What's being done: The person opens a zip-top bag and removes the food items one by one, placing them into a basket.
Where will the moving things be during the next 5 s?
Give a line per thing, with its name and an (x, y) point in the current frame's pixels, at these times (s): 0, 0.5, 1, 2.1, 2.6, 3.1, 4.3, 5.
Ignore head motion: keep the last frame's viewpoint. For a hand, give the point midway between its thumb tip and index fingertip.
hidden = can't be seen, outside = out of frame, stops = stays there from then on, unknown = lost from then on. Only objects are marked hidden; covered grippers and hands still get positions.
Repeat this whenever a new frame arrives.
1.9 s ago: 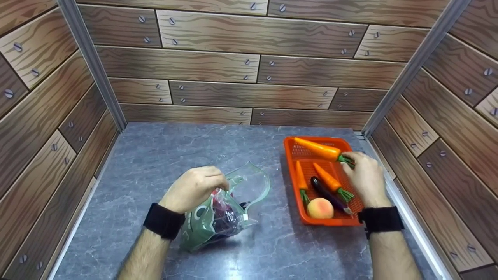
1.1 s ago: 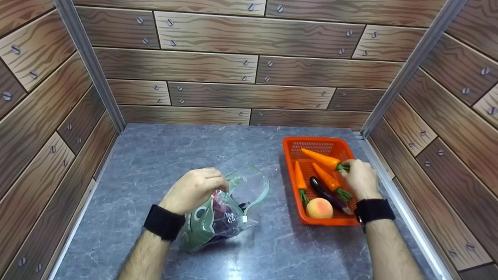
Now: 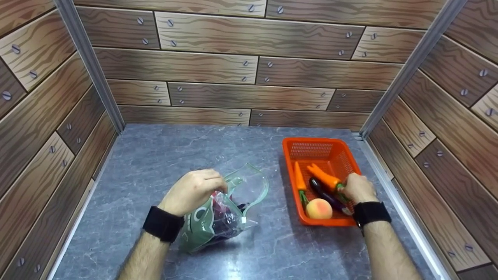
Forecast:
right hand: (346, 192) (345, 189) (335, 172) (303, 164) (286, 170) (270, 179) (249, 202) (254, 216)

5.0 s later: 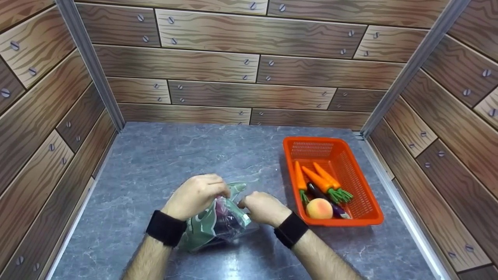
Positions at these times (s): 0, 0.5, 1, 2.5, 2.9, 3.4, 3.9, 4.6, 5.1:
dark purple eggplant: (232, 215) (232, 216) (233, 213) (253, 197) (255, 193) (262, 184) (276, 176) (294, 161) (305, 157)
right hand: (255, 215) (257, 217) (252, 213) (269, 197) (276, 191) (288, 183) (301, 177) (316, 166) (326, 165)

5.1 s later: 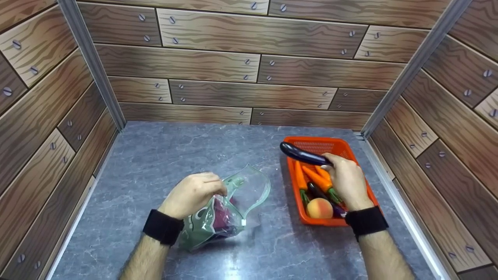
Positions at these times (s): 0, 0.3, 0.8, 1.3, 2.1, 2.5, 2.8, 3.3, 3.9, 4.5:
dark purple eggplant: (305, 156) (310, 157) (317, 162) (325, 168) (331, 175) (317, 169) stops
right hand: (326, 164) (331, 166) (336, 172) (344, 177) (349, 181) (350, 180) (347, 176) (328, 172) (306, 171) (283, 176)

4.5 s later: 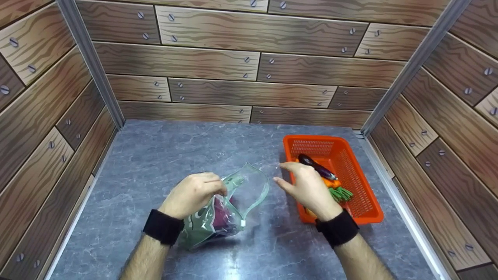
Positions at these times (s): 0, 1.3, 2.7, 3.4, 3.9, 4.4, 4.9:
dark purple eggplant: hidden hidden (223, 224) (222, 223) (227, 217) (237, 206) (248, 196)
right hand: (283, 175) (250, 199) (242, 224) (238, 221) (240, 214) (254, 199) (268, 188)

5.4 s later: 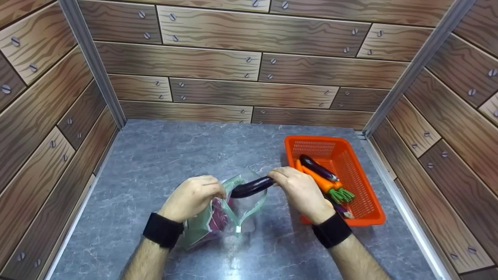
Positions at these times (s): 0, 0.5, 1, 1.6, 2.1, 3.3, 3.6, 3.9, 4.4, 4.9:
dark purple eggplant: (254, 187) (257, 177) (265, 172) (285, 163) (301, 155) (315, 163) (315, 167) (316, 172) (312, 171) (298, 168)
right hand: (277, 182) (280, 175) (293, 171) (313, 163) (326, 160) (336, 169) (335, 172) (334, 173) (329, 174) (326, 174)

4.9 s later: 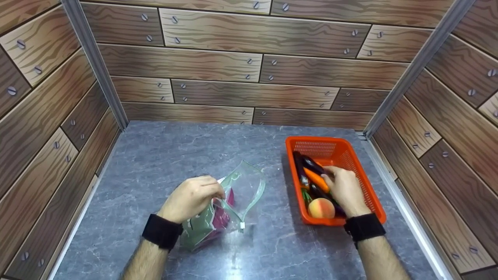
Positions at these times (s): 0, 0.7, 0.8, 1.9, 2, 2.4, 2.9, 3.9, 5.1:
right hand: (327, 174) (298, 175) (294, 176) (253, 189) (252, 191) (248, 196) (247, 203) (241, 207) (247, 208)

